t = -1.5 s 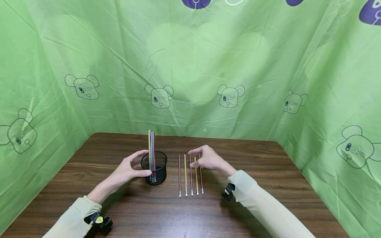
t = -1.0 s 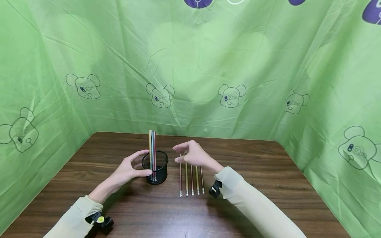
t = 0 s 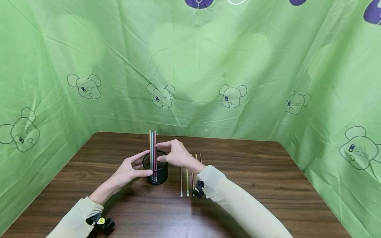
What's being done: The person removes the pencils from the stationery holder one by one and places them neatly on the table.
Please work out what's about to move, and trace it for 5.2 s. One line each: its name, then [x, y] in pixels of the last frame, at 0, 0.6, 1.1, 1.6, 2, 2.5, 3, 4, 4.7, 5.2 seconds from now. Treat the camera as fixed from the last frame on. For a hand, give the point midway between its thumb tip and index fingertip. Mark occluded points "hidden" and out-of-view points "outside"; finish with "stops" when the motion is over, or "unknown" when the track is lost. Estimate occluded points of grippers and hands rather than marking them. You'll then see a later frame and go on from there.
pink patterned pencil: [156, 156] [156, 156] [156, 155] [160, 151] [162, 145] [166, 140] [170, 135] [190, 141] [202, 151] [207, 159]
right hand: [154, 153] [152, 153] [152, 154] [155, 146] [158, 141] [163, 136] [167, 131] [188, 137] [200, 147] [204, 156]

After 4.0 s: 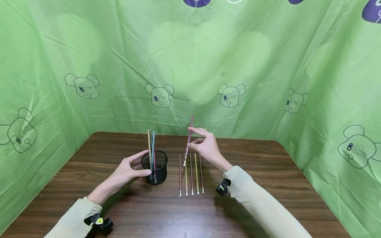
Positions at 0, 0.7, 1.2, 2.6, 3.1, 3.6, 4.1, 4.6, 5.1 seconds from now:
pink patterned pencil: [189, 141] [201, 150] [206, 158] [207, 172] stops
right hand: [186, 136] [199, 146] [203, 155] [205, 169] [205, 169] stops

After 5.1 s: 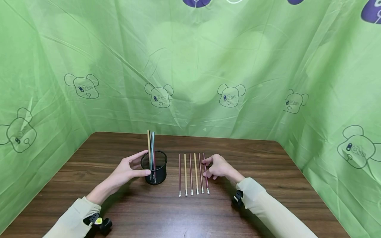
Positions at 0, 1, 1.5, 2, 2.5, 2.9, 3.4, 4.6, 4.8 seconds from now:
right hand: [202, 171] [202, 169] [199, 165] [191, 163] [182, 161] [172, 158] [160, 153] [149, 153] [149, 153]

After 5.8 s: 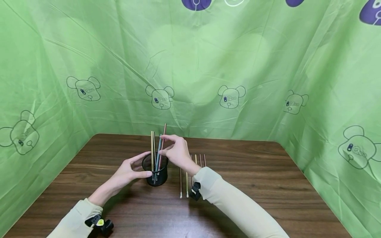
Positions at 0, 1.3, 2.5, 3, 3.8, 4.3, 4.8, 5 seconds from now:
red pencil: [162, 147] [169, 138] [190, 149] [199, 155] [212, 163] [213, 168] [213, 171] [213, 172]
right hand: [157, 145] [166, 133] [187, 145] [197, 150] [210, 159] [212, 163] [212, 167] [211, 168]

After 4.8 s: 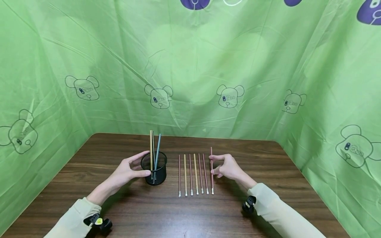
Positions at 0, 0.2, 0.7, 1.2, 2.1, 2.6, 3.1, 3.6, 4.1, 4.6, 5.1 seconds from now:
right hand: [210, 166] [210, 167] [209, 168] [208, 169] [207, 170] [207, 170] [207, 169] [204, 166] [190, 164] [171, 155] [160, 152]

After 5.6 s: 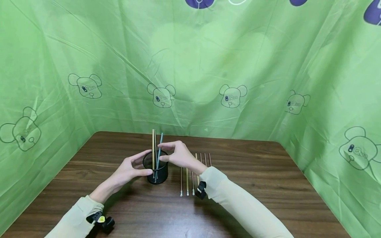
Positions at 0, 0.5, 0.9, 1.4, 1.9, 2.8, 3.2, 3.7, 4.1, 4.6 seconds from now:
light blue pencil: [159, 156] [159, 154] [161, 151] [165, 144] [169, 139] [181, 146] [188, 152] [201, 157] [208, 159] [215, 163]
right hand: [156, 152] [155, 153] [157, 149] [160, 142] [165, 135] [177, 142] [185, 149] [198, 153] [205, 156] [213, 159]

